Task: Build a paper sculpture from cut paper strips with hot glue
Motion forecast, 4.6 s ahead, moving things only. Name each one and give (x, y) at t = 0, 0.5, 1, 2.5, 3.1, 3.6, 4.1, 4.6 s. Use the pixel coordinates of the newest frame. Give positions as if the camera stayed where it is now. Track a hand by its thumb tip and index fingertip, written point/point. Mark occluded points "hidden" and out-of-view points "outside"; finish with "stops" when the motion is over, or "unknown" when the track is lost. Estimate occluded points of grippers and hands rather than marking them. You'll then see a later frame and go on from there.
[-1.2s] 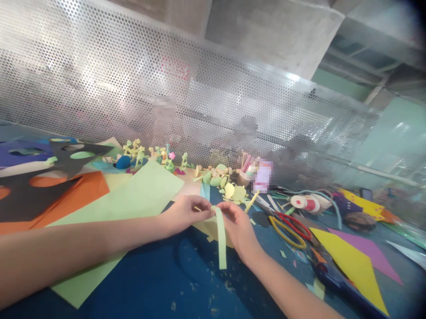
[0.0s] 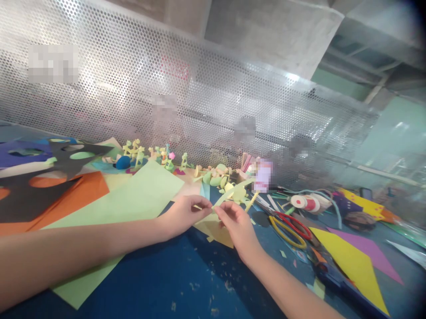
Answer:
light green paper strip: (230, 192) (219, 195) (212, 208) (204, 215) (205, 218) (210, 224) (216, 203) (215, 195)
right hand: (217, 207)/(220, 212) (220, 208)/(217, 209) (217, 209)/(216, 210) (215, 212)/(213, 209) (214, 220)/(209, 211) (214, 214)/(213, 212) (216, 211)/(219, 212) (217, 210)/(221, 204)

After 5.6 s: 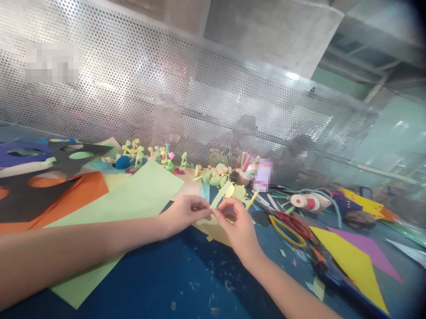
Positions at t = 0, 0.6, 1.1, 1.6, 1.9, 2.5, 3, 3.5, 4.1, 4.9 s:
light green paper strip: (219, 197) (211, 208) (211, 211) (211, 212) (209, 211) (209, 204) (211, 198) (215, 203) (215, 202) (212, 207)
left hand: (213, 211)/(212, 216) (209, 210)/(212, 213) (213, 206)/(212, 205) (212, 207)/(210, 211) (211, 205)/(208, 209) (210, 206)/(208, 211) (213, 209)/(210, 209) (214, 214)/(211, 212) (213, 213)/(210, 213) (209, 210)/(211, 208)

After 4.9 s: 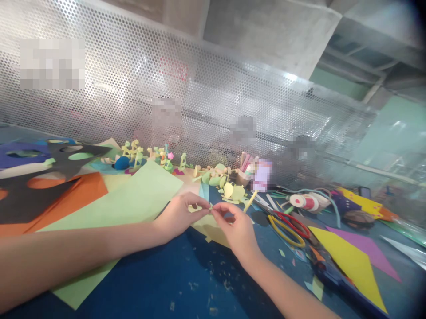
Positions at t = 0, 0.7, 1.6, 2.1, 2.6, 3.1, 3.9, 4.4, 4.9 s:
left hand: (208, 210)/(210, 209) (211, 208)/(211, 209) (208, 204)/(209, 209) (209, 205)/(211, 208) (209, 206)/(210, 210) (210, 209)/(210, 208) (211, 207)/(212, 212) (210, 206)/(211, 211) (207, 202)/(208, 208)

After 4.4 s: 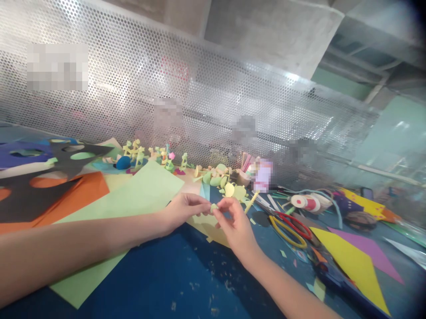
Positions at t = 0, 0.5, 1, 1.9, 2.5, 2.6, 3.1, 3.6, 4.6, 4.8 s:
right hand: (216, 211)/(218, 208) (215, 211)/(213, 209) (215, 210)/(217, 213) (214, 211)/(220, 217) (214, 211)/(220, 218) (214, 212)/(220, 218) (213, 210)/(214, 207) (215, 209)/(214, 210) (215, 209)/(215, 213) (215, 210)/(217, 215)

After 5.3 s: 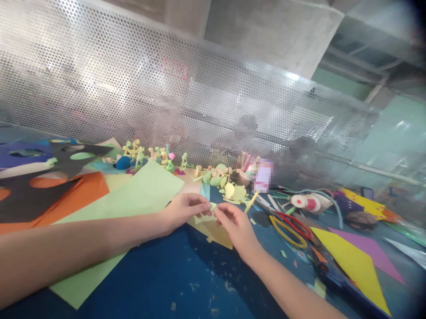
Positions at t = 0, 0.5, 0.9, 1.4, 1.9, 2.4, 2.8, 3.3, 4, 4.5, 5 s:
left hand: (212, 205)/(212, 211) (212, 207)/(211, 211) (212, 207)/(213, 206) (212, 208)/(210, 210) (212, 208)/(211, 210) (213, 211)/(211, 210) (212, 206)/(211, 208) (212, 207)/(213, 207) (211, 211)/(210, 206) (212, 212)/(212, 208) (210, 206)/(209, 202)

